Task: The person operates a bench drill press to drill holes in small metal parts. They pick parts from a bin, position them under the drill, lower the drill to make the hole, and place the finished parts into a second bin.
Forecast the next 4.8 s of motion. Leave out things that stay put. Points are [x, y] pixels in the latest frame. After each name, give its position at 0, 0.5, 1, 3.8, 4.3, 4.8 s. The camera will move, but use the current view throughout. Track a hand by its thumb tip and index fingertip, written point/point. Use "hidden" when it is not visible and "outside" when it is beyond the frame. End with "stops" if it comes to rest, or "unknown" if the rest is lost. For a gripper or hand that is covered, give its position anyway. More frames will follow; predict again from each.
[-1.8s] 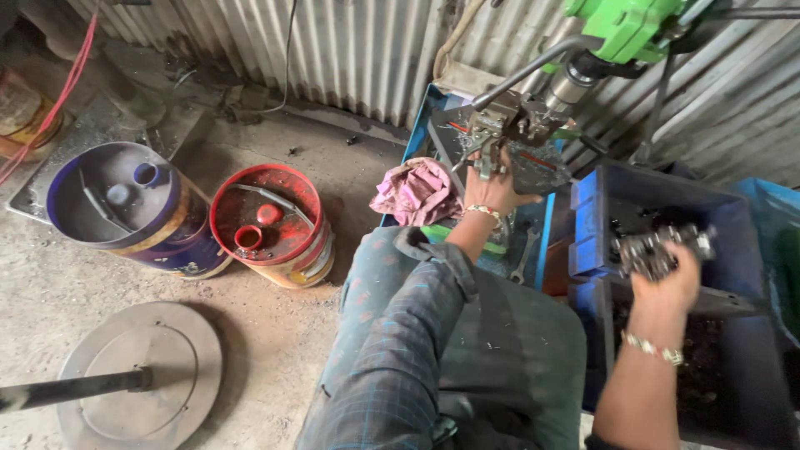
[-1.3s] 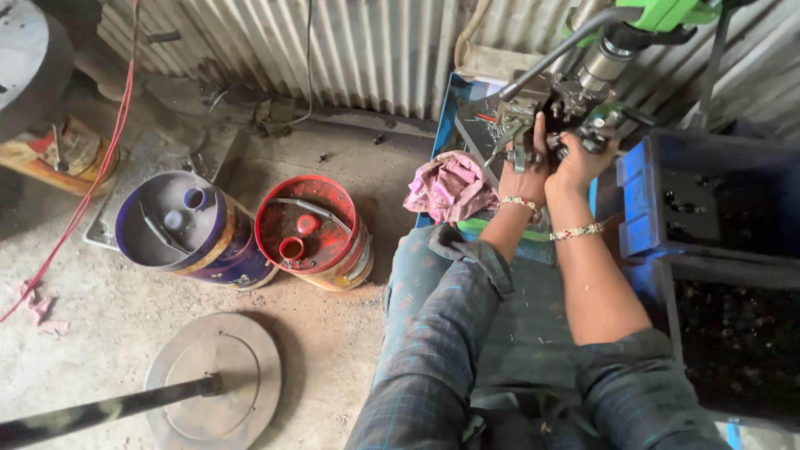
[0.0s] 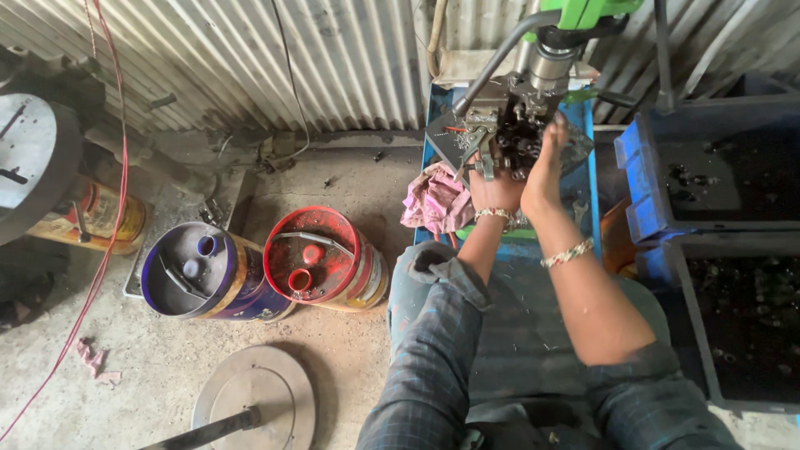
left hand: [538, 164]/[492, 129] [532, 173]/[495, 134] [533, 175]/[497, 163] [554, 160]/[504, 140] [557, 161]/[522, 136] [545, 164]/[498, 137]
right hand: [561, 121]/[568, 104] [524, 163]/[532, 151] [529, 171]/[536, 157] unknown

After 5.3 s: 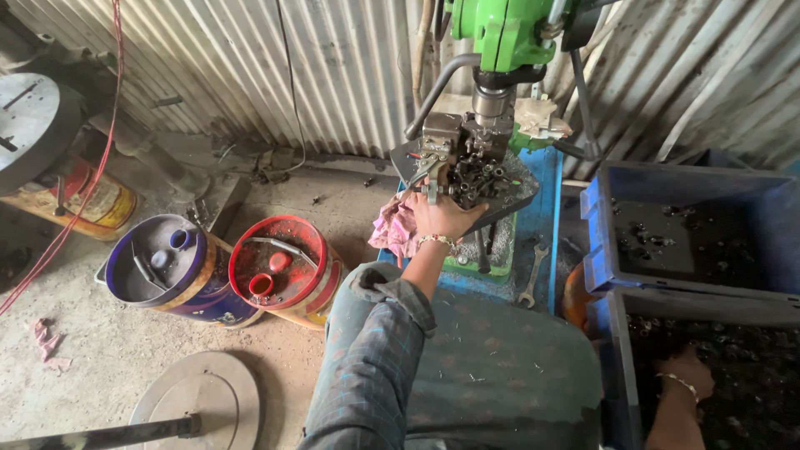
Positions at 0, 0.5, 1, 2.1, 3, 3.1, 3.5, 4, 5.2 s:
handful of small metal parts: hidden hidden [710, 382] [468, 172] [468, 162] [467, 170] [471, 175] stops
left hand: [486, 207]/[441, 157] [482, 206]/[439, 160] [478, 202]/[433, 161] [429, 183]/[418, 158] [450, 196]/[422, 163] [461, 198]/[415, 163] [475, 206]/[423, 184] [475, 222]/[423, 195] [436, 287]/[413, 252]
right hand: [645, 343]/[677, 344] [693, 326]/[698, 362] [754, 370]/[742, 361] [476, 151]/[491, 144] [463, 143]/[479, 138] [479, 148]/[488, 138] [505, 163]/[525, 134] [541, 187]/[526, 152] [490, 285]/[493, 281]

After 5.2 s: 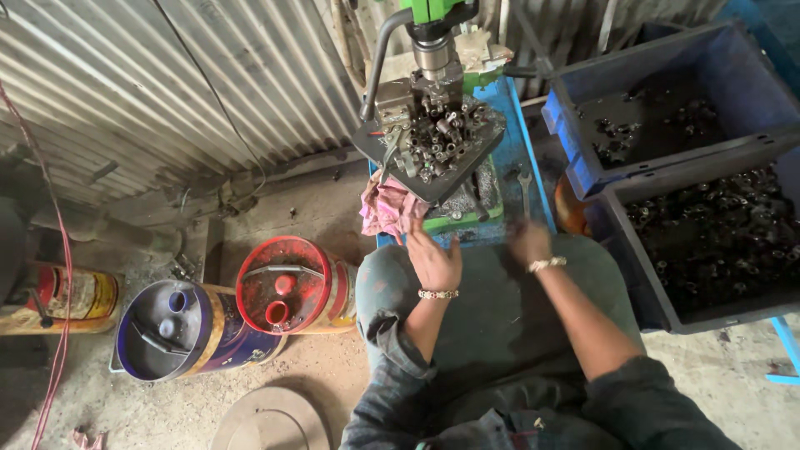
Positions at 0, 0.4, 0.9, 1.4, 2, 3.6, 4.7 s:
small metal part: hidden hidden hidden hidden [450, 121] [452, 98] hidden
left hand: [457, 242]/[423, 219] [479, 260]/[465, 262] [477, 254]/[462, 248] [487, 263]/[474, 250] [495, 269]/[482, 259] [401, 114]/[356, 116] [418, 87]/[401, 69]
right hand: [503, 221]/[505, 217] [475, 232]/[468, 224] [456, 238]/[449, 232] [516, 189]/[521, 173] [444, 123]/[449, 97] [432, 106]/[457, 72] outside

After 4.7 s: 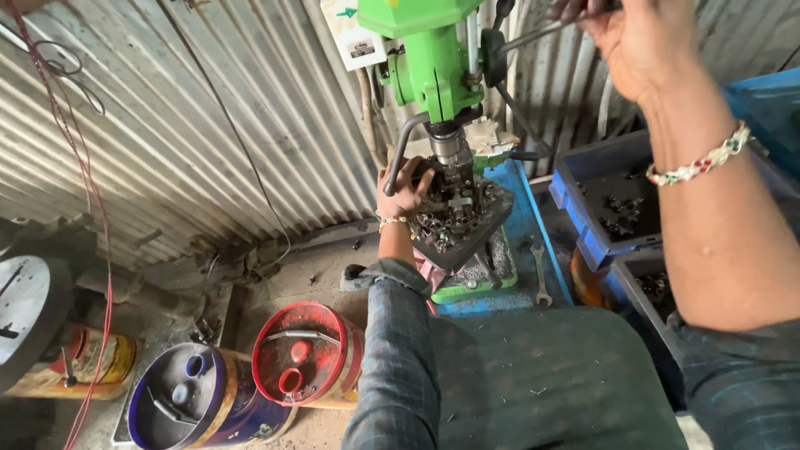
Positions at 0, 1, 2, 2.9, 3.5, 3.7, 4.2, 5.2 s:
drill press feed handle: [540, 34] [547, 63] [547, 69] [548, 77] [544, 81] [541, 99] [549, 19] [549, 19]
small metal part: hidden hidden hidden hidden hidden hidden [497, 193] [455, 194]
left hand: [434, 170]/[420, 156] [435, 173]/[425, 158] [436, 173]/[427, 157] [435, 172]/[425, 157] [434, 170]/[423, 156] [432, 169]/[420, 153] [419, 274]/[386, 254] [438, 366]/[433, 348]
right hand: outside/[603, 6] [630, 38]/[601, 91] [634, 58]/[600, 105] [627, 73]/[596, 115] [622, 81]/[600, 121] [611, 108]/[589, 139] [491, 198]/[493, 185] [446, 194]/[451, 185]

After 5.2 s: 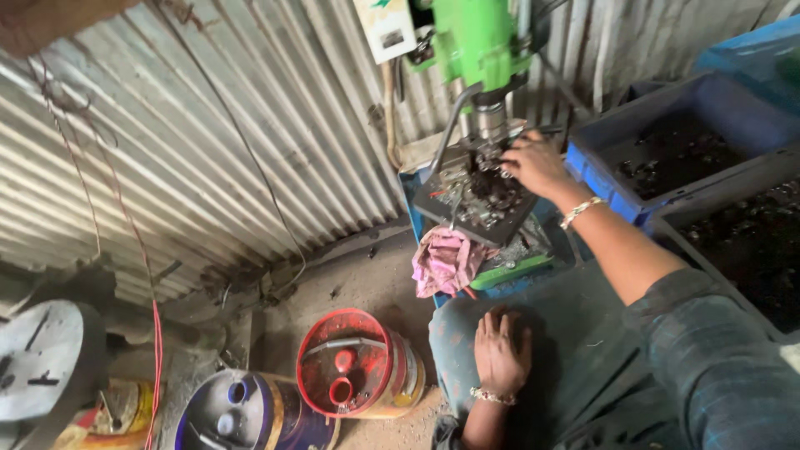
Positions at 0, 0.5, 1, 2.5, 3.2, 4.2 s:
small metal part: [508, 164] [551, 185] [613, 143] hidden hidden hidden
left hand: [525, 331]/[515, 315] [561, 323]/[550, 306] [565, 311]/[552, 297] [515, 197]/[486, 181] [469, 148]/[446, 144] [475, 147]/[450, 136]
right hand: [498, 165]/[501, 157] [557, 193]/[562, 191] [619, 153]/[616, 144] [505, 159]/[521, 132] outside outside

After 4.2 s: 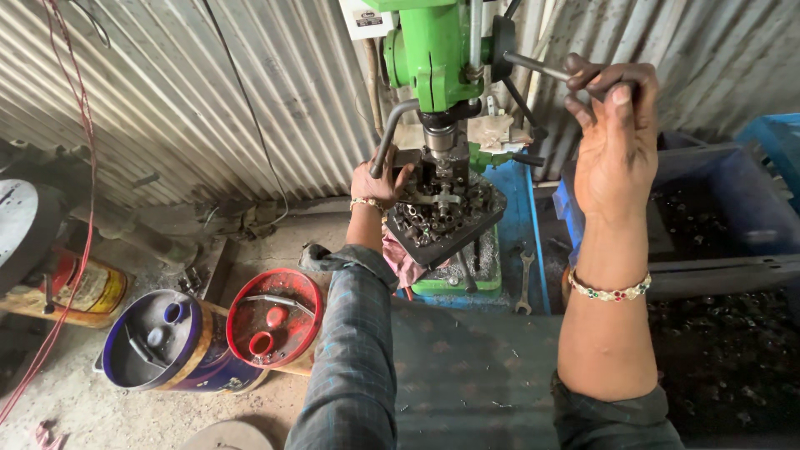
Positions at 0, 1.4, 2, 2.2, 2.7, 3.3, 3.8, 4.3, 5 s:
drill press feed handle: [540, 67] [538, 82] [538, 88] [538, 89] [533, 105] [552, 24] stops
small metal part: hidden hidden hidden hidden hidden [461, 187] [455, 224] [492, 201] hidden
left hand: [413, 164]/[395, 144] [413, 164]/[394, 145] [412, 164]/[393, 144] [413, 164]/[393, 144] [408, 161]/[387, 142] [397, 167]/[356, 166] [403, 175]/[367, 157] [403, 176]/[367, 169] [403, 177]/[369, 162]
right hand: [623, 89]/[602, 98] [607, 124]/[595, 122] [602, 134]/[595, 129] [599, 136]/[592, 133] [587, 165]/[581, 153] [456, 190]/[459, 172] [472, 224]/[476, 215] [485, 207]/[496, 192] [469, 191]/[473, 183]

